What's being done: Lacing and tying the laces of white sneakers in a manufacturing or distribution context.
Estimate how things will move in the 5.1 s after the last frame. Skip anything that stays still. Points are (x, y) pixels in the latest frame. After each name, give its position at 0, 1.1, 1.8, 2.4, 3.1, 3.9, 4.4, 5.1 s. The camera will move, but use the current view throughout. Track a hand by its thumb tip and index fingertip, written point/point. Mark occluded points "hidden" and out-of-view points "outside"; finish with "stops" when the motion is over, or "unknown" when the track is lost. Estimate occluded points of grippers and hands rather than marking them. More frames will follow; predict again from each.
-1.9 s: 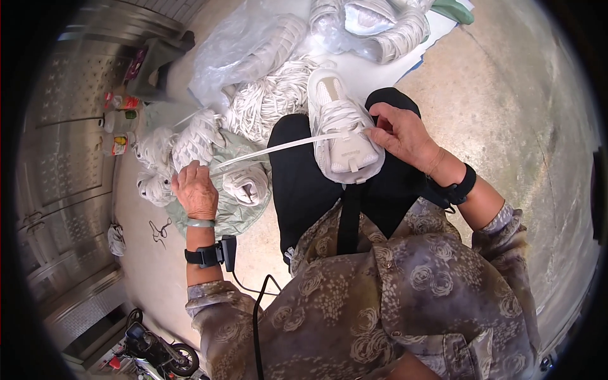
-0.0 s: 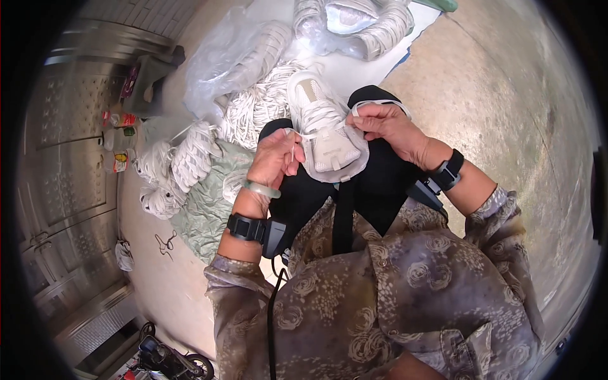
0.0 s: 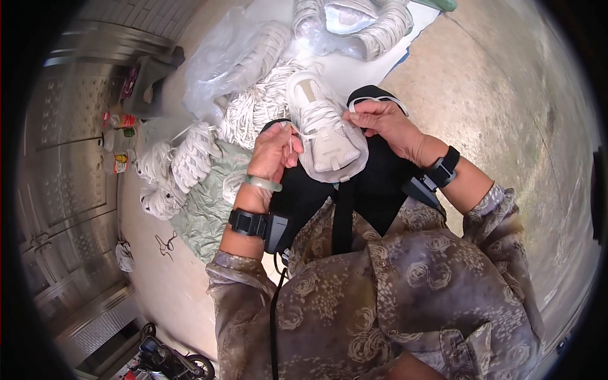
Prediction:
white shoelace: (324, 123) (324, 123) (325, 120) (320, 119) (309, 126) (334, 126) (332, 131) (338, 131)
left hand: (289, 125)/(297, 134) (287, 142)/(288, 143) (299, 131)/(297, 125) (310, 129)/(301, 126) (310, 150)/(308, 134) (298, 145)/(288, 133) (304, 137)/(298, 123) (311, 148)/(299, 124)
right hand: (352, 115)/(347, 118) (350, 117)/(350, 117) (351, 121)/(368, 123) (341, 138)/(340, 134) (319, 141)/(320, 139) (450, 152)/(448, 146) (396, 146)/(390, 139) (437, 158)/(436, 155)

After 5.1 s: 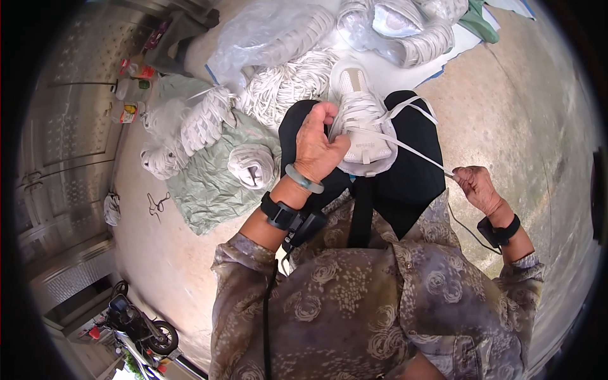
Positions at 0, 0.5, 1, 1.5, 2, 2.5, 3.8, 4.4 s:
white shoelace: (371, 127) (382, 128) (388, 123) (355, 126) (358, 123) stops
left hand: (341, 136)/(335, 110) (374, 129)/(372, 123) (381, 131)/(379, 123) (250, 169)/(248, 165) (303, 144)/(299, 135) (350, 147)/(341, 144) (240, 176)/(240, 174) (311, 157)/(311, 168)
right hand: (455, 177)/(455, 174) (378, 149)/(387, 116) (392, 136)/(381, 122) (391, 143)/(388, 122) (388, 120)/(390, 122) (384, 113)/(385, 116) (490, 141)/(489, 137) (416, 159)/(410, 161)

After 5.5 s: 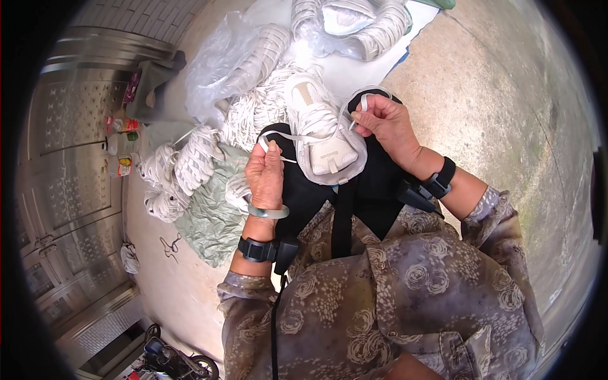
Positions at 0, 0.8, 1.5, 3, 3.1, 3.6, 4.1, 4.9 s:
white shoelace: (321, 127) (323, 124) (326, 121) (329, 126) (330, 126) (339, 124) (346, 120) (325, 131)
left hand: (276, 144)/(279, 148) (298, 142)/(297, 139) (309, 138)/(306, 135) (303, 159)/(293, 147) (295, 152)/(279, 138) (337, 149)/(334, 143) (351, 139)/(346, 134) (266, 190)/(260, 177)
right hand: (354, 114)/(356, 114) (354, 124)/(373, 126) (355, 123)/(375, 129) (437, 157)/(436, 154) (418, 151)/(419, 146) (347, 149)/(349, 124) (356, 136)/(351, 128) (352, 126)/(358, 117)

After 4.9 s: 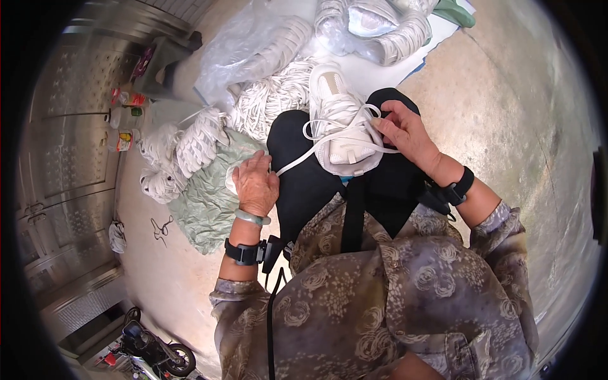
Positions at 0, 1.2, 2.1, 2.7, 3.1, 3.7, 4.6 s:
left hand: (273, 176)/(269, 162) (320, 134)/(319, 134) (247, 184)/(248, 181) (314, 149)/(318, 158) (297, 140)/(301, 149) (292, 144)/(300, 155) (306, 157)/(310, 158)
right hand: (373, 122)/(378, 114) (422, 140)/(428, 139) (465, 112)/(464, 107) (382, 133)/(383, 135) (383, 119)/(381, 119) (380, 123)/(383, 123) (380, 135)/(386, 136)

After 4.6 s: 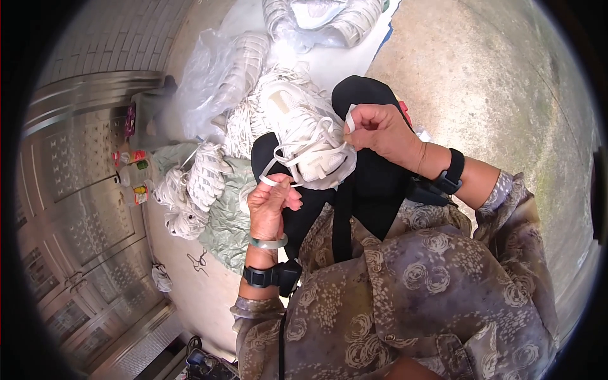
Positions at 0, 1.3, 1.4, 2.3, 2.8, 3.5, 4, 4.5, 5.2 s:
white shoelace: (309, 140) (306, 133) (307, 132) (300, 135) (305, 132) (309, 125) (310, 135) (313, 131) (304, 122)
left hand: (285, 180)/(290, 179) (328, 177)/(323, 140) (323, 176)/(318, 143) (280, 155)/(276, 146) (291, 152)/(281, 141) (298, 148)/(286, 132) (277, 150)/(283, 145) (317, 159)/(314, 156) (331, 148)/(331, 150)
right hand: (345, 139)/(352, 137) (338, 132)/(342, 131) (338, 132)/(344, 131) (325, 155)/(305, 147) (320, 161)/(320, 159) (317, 157)/(317, 156) (386, 164)/(388, 163) (352, 143)/(352, 127) (348, 143)/(341, 126)

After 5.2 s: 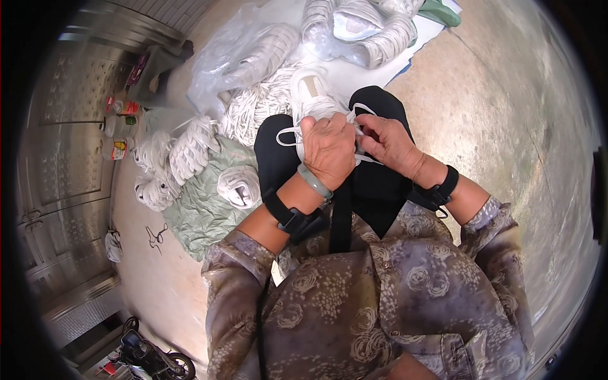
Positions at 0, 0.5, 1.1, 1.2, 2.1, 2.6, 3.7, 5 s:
white sneaker upper: (323, 116) (325, 125) (327, 124) (328, 124) (326, 124) (327, 124) (340, 122) (354, 111)
white shoelace: (329, 110) (328, 127) (329, 126) (330, 125) (331, 125) (332, 127) (351, 119) (379, 104)
left hand: (347, 140)/(348, 141) (297, 173)/(295, 173) (301, 138)/(301, 138) (306, 138)/(304, 137) (317, 175)/(306, 177) (308, 139)/(302, 152) (236, 195)/(237, 198) (244, 147)/(247, 149)
right hand: (361, 141)/(359, 125) (362, 114)/(361, 110) (358, 119)/(359, 120) (358, 115)/(361, 117) (363, 117)/(357, 117) (369, 122)/(360, 122) (373, 133)/(372, 116) (394, 110)/(386, 107)

